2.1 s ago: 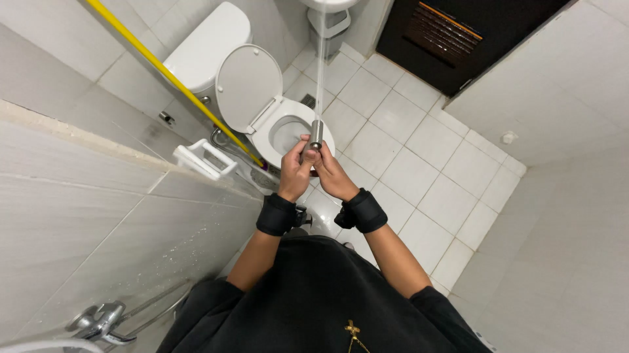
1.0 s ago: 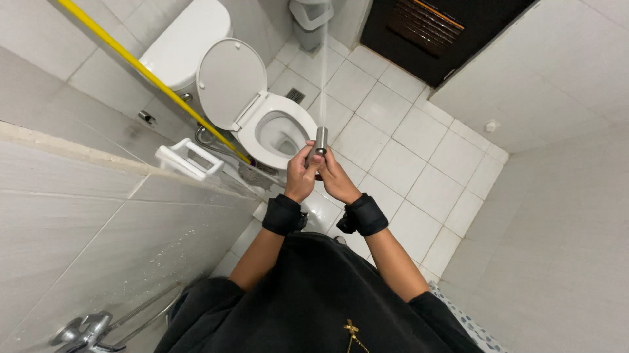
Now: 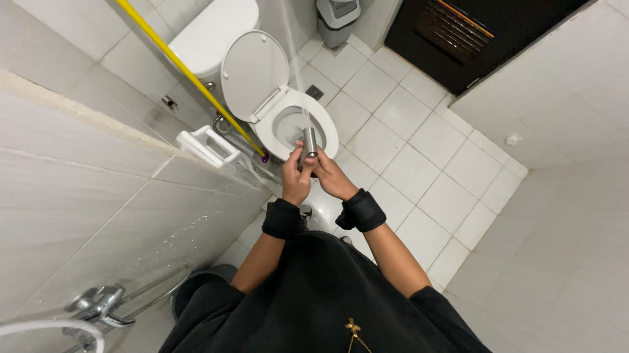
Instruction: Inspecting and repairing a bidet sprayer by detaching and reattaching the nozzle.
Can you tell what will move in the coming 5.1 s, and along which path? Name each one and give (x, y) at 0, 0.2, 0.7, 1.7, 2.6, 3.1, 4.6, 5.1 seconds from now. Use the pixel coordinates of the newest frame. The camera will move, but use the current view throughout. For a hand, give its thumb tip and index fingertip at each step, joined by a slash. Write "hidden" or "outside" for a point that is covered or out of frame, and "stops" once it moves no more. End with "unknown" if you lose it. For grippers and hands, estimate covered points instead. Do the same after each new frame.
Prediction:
chrome bidet sprayer with hose: (310, 144) (305, 144) (305, 145) (327, 149) (328, 148) (330, 147) (348, 146) (351, 148)
left hand: (313, 157)/(312, 147) (308, 157)/(309, 149) (307, 158)/(308, 152) (326, 162)/(326, 147) (328, 160)/(330, 147) (331, 161)/(332, 148) (343, 154)/(347, 155) (348, 158)/(351, 153)
right hand: (308, 158)/(299, 143) (303, 159)/(295, 140) (304, 160)/(293, 141) (320, 164)/(317, 139) (323, 163)/(318, 139) (324, 163)/(320, 138) (341, 162)/(337, 141) (345, 163)/(340, 140)

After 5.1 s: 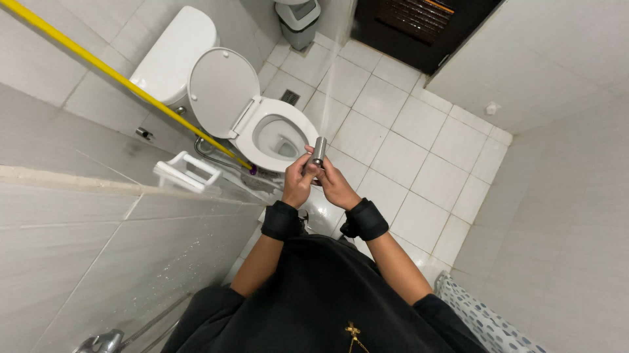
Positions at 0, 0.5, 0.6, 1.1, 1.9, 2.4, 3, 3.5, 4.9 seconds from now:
chrome bidet sprayer with hose: (318, 152) (324, 156) (329, 157) (336, 159) (330, 159) (321, 161) (305, 157) (296, 159) (324, 161)
left hand: (316, 163)/(321, 157) (321, 162)/(325, 163) (324, 164)/(328, 162) (333, 166)/(333, 163) (326, 169)/(329, 168) (317, 170)/(320, 167) (303, 165)/(307, 168) (299, 170)/(299, 169) (324, 171)/(325, 169)
right hand: (314, 168)/(307, 147) (319, 169)/(313, 154) (323, 169)/(316, 156) (330, 172)/(322, 161) (323, 173)/(316, 164) (315, 177)/(307, 167) (301, 172)/(294, 158) (297, 175)/(292, 174) (317, 173)/(314, 151)

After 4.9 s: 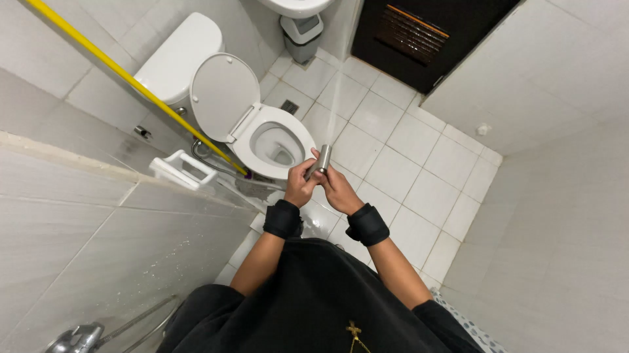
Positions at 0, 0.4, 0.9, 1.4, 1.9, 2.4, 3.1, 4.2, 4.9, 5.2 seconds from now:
chrome bidet sprayer with hose: (323, 160) (323, 161) (322, 161) (326, 161) (331, 163) (331, 163) (318, 165) (312, 166) stops
left hand: (323, 170)/(323, 169) (325, 172)/(322, 168) (324, 175)/(322, 168) (327, 176)/(325, 164) (330, 177)/(330, 166) (327, 174)/(330, 160) (315, 176)/(318, 163) (312, 176)/(313, 160) stops
right hand: (316, 172)/(314, 150) (314, 172)/(310, 151) (315, 173)/(308, 153) (321, 171)/(314, 151) (323, 173)/(319, 152) (322, 170)/(318, 149) (315, 170)/(303, 148) (313, 173)/(296, 152) stops

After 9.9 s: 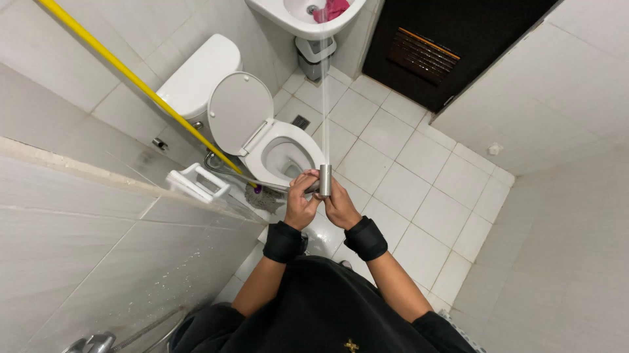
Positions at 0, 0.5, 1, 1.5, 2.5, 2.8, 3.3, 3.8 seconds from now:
chrome bidet sprayer with hose: (324, 180) (321, 183) (329, 183) (327, 180) (280, 179) (286, 186) (286, 201) (278, 202)
left hand: (323, 192)/(321, 176) (322, 194)/(321, 180) (328, 194)/(328, 179) (328, 191)/(326, 174) (286, 188)/(284, 177) (295, 195)/(290, 188) (294, 212)/(287, 203) (283, 215)/(268, 202)
right hand: (322, 189)/(311, 170) (324, 188)/(308, 172) (327, 187)/(315, 170) (325, 187)/(313, 168) (283, 193)/(271, 181) (290, 201)/(277, 186) (290, 216)/(278, 201) (277, 216)/(263, 205)

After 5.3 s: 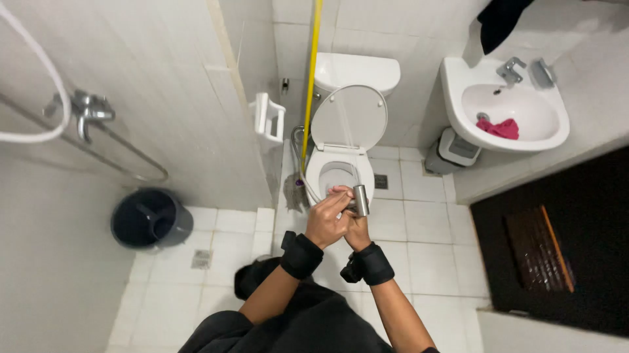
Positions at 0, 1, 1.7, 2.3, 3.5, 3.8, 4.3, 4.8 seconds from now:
chrome bidet sprayer with hose: (360, 201) (378, 202) (373, 204) (376, 208) (374, 208) (354, 207) (356, 203) (365, 206)
left hand: (346, 211)/(350, 191) (370, 213)/(368, 196) (364, 214)/(364, 196) (362, 216)/(370, 199) (365, 219)/(373, 199) (349, 217)/(349, 201) (356, 217)/(353, 199) (361, 218)/(362, 203)
right hand: (339, 206)/(342, 189) (364, 209)/(368, 195) (361, 211)/(365, 196) (364, 213)/(372, 198) (365, 216)/(369, 200) (350, 215)/(347, 199) (352, 217)/(353, 199) (357, 216)/(359, 202)

